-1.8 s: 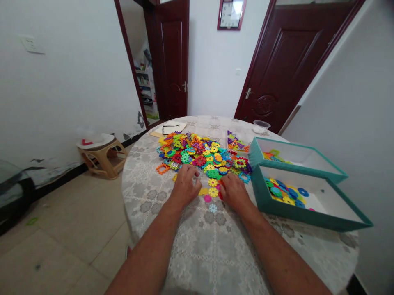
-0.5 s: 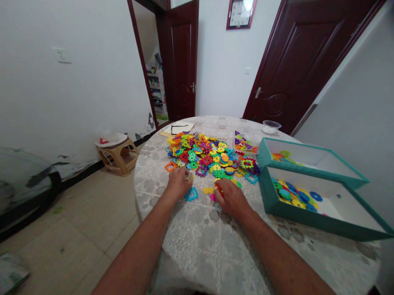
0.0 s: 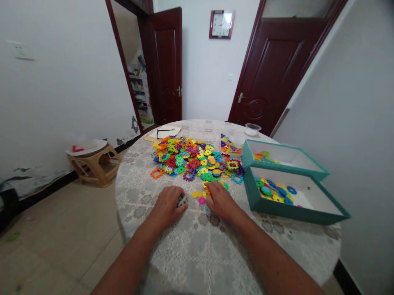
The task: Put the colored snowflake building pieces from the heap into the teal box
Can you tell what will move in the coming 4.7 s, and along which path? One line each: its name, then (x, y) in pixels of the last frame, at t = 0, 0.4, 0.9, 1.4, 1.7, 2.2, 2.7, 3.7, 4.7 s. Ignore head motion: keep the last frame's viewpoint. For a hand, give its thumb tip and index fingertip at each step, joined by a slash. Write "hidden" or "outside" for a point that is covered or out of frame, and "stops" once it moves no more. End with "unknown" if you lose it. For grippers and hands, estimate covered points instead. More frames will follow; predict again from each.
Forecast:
white square frame piece: (182, 201) (180, 202) (180, 203) (196, 199) (226, 173) (272, 148) hidden hidden hidden
orange building piece: (207, 191) (214, 178) (224, 156) hidden hidden hidden hidden hidden hidden
left hand: (185, 205)/(184, 199) (183, 204)/(184, 199) (183, 204)/(184, 200) (196, 206)/(199, 190) (204, 192)/(204, 175) (194, 182)/(196, 176) (193, 182)/(193, 178) (199, 189)/(202, 186) (204, 197)/(206, 192)
right hand: (210, 196)/(204, 186) (216, 184)/(214, 181) (226, 163)/(220, 159) (193, 199)/(192, 195) (226, 174)/(224, 172) (268, 148)/(271, 142) (215, 184)/(215, 172) (207, 196)/(204, 190) (210, 194)/(205, 192)

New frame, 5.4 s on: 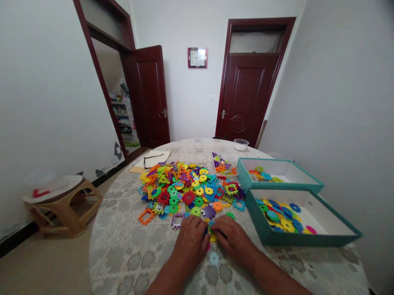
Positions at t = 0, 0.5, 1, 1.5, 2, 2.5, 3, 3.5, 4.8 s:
left hand: (208, 235)/(209, 233) (210, 235)/(214, 220) (208, 233)/(211, 225) (205, 228)/(206, 227) (211, 230)/(210, 235) (223, 229)/(216, 240) (214, 225)/(211, 236) (209, 224)/(210, 227) (204, 237)/(203, 224)
right hand: (215, 232)/(211, 233) (212, 232)/(208, 233) (213, 233)/(206, 228) (225, 220)/(220, 218) (222, 220)/(218, 219) (220, 227)/(219, 226) (231, 218)/(227, 215) (243, 208)/(238, 204) (261, 208)/(257, 199)

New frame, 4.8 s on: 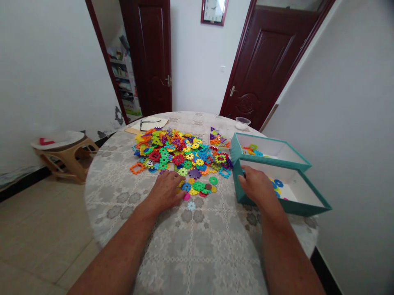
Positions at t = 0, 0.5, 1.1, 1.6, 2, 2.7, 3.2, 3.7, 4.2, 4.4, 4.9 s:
green snowflake piece: hidden hidden (196, 187) (209, 177) (253, 160) hidden hidden hidden hidden hidden hidden
bunch of green and yellow snowflakes: hidden hidden hidden hidden hidden hidden (193, 188) (195, 186) (195, 185) (197, 183) (256, 165)
left hand: (184, 192)/(185, 182) (187, 194)/(187, 185) (193, 193)/(193, 188) (193, 191)/(193, 188) (190, 188)/(191, 187) (186, 208)/(188, 185) (188, 199)/(189, 188) (192, 197)/(189, 188) (191, 187)/(192, 186) (192, 185)/(194, 185) (174, 202)/(179, 187)
right hand: (241, 176)/(240, 169) (211, 186)/(210, 177) (201, 190)/(200, 189) (209, 178)/(212, 185) (252, 163)/(253, 174) (224, 177)/(217, 175) (196, 193)/(193, 187) (200, 185)/(200, 189) (197, 189)/(197, 190) (197, 188)/(197, 188) (252, 168)/(255, 163)

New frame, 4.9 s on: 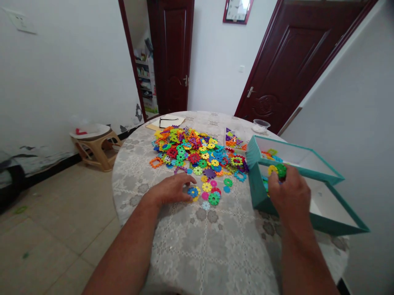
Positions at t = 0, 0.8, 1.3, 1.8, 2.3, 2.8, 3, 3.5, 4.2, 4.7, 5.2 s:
green snowflake piece: (214, 198) (215, 196) (216, 194) (218, 194) (218, 190) (219, 186) (218, 191) hidden hidden hidden hidden
blue snowflake piece: (193, 193) (196, 188) (199, 188) (197, 188) (200, 184) (207, 177) (210, 182) (218, 191) hidden hidden hidden
left hand: (189, 198)/(195, 184) (195, 194)/(198, 190) (200, 195)/(201, 191) (201, 195)/(202, 188) (202, 190)/(206, 186) (205, 178)/(207, 174) (213, 187)/(219, 183) (214, 187)/(222, 183) (210, 198)/(210, 188) stops
right hand: (274, 174)/(277, 168) (215, 199)/(217, 196) (217, 198)/(218, 195) (218, 198)/(219, 196) (216, 193)/(213, 192) (213, 185)/(213, 182) (219, 176)/(210, 182) (216, 177)/(212, 181) (275, 172)/(275, 166) (229, 188)/(222, 179) (230, 191)/(227, 187)

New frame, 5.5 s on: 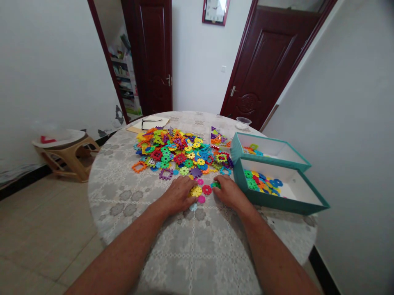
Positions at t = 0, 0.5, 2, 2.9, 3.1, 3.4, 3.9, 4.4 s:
small pale blue snowflake: (193, 206) (193, 206) (193, 206) (193, 206) (193, 206) (191, 201) (194, 197) (196, 190)
green round piece: (216, 185) (211, 187) (203, 192) hidden hidden hidden hidden hidden
yellow snowflake piece: (196, 191) (196, 191) (195, 189) (257, 173) hidden hidden hidden hidden
left hand: (196, 198)/(199, 187) (196, 198)/(198, 188) (196, 196)/(200, 189) (189, 210)/(190, 194) (192, 212)/(190, 199) (190, 206)/(191, 201) (194, 202)/(197, 201) (198, 193)/(197, 190)
right hand: (215, 188)/(213, 183) (209, 190)/(206, 185) (198, 196)/(197, 196) (265, 167)/(264, 167) (243, 169)/(240, 169) (205, 201)/(204, 199) (207, 204)/(203, 203) (195, 193)/(195, 188)

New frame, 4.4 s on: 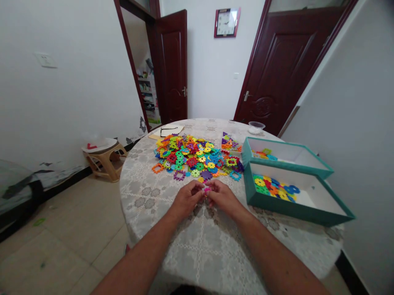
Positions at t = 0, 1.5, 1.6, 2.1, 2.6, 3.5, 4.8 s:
left hand: (207, 192)/(206, 190) (203, 196)/(201, 191) (203, 196)/(201, 193) (202, 197)/(200, 194) (200, 198)/(200, 197) (224, 161)/(227, 155) (245, 163)/(235, 161)
right hand: (204, 192)/(204, 188) (209, 195)/(207, 195) (209, 196)/(207, 196) (209, 197)/(205, 194) (208, 197)/(206, 197) (205, 195)/(201, 190) (202, 192)/(199, 183)

